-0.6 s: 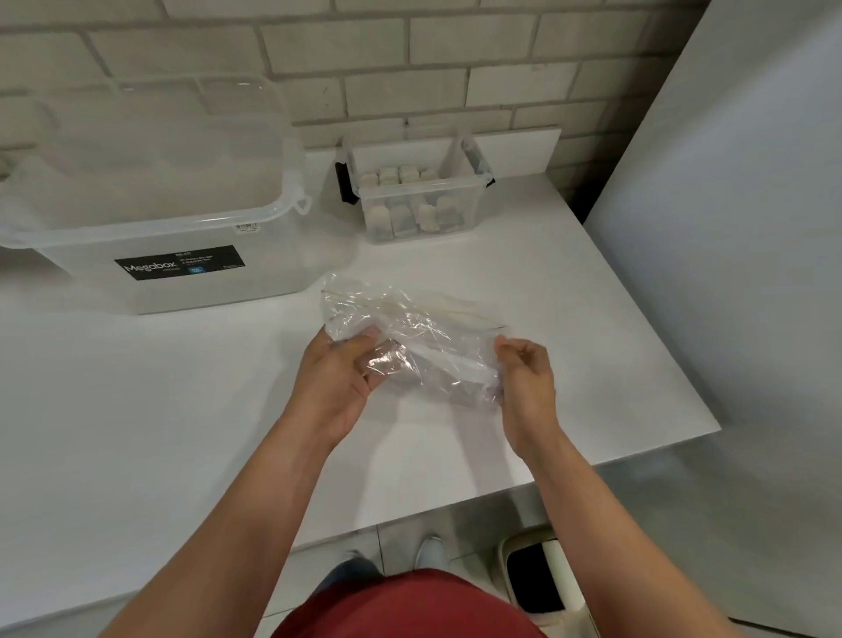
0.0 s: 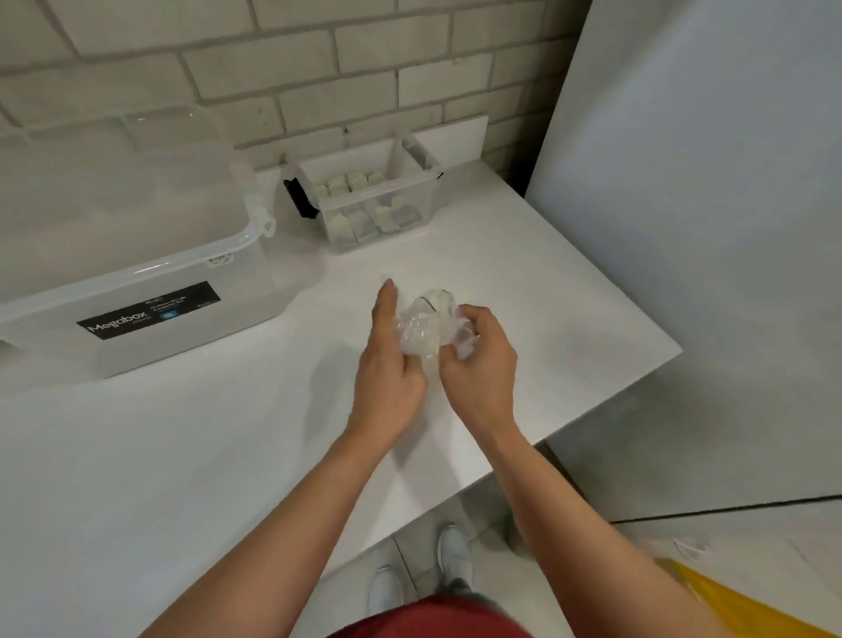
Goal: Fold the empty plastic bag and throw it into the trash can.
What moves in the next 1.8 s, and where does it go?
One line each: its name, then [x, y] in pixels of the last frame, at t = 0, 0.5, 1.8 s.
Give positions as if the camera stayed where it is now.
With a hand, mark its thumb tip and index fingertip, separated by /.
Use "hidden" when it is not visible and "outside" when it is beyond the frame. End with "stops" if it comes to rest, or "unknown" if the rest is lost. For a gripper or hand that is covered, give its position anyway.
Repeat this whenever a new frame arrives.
clear plastic bag: [432, 329] [587, 413] [546, 522]
left hand: [408, 353]/[394, 279] [559, 418]/[589, 382] [531, 534]/[539, 506]
right hand: [446, 342]/[454, 310] [597, 400]/[588, 384] [544, 541]/[551, 532]

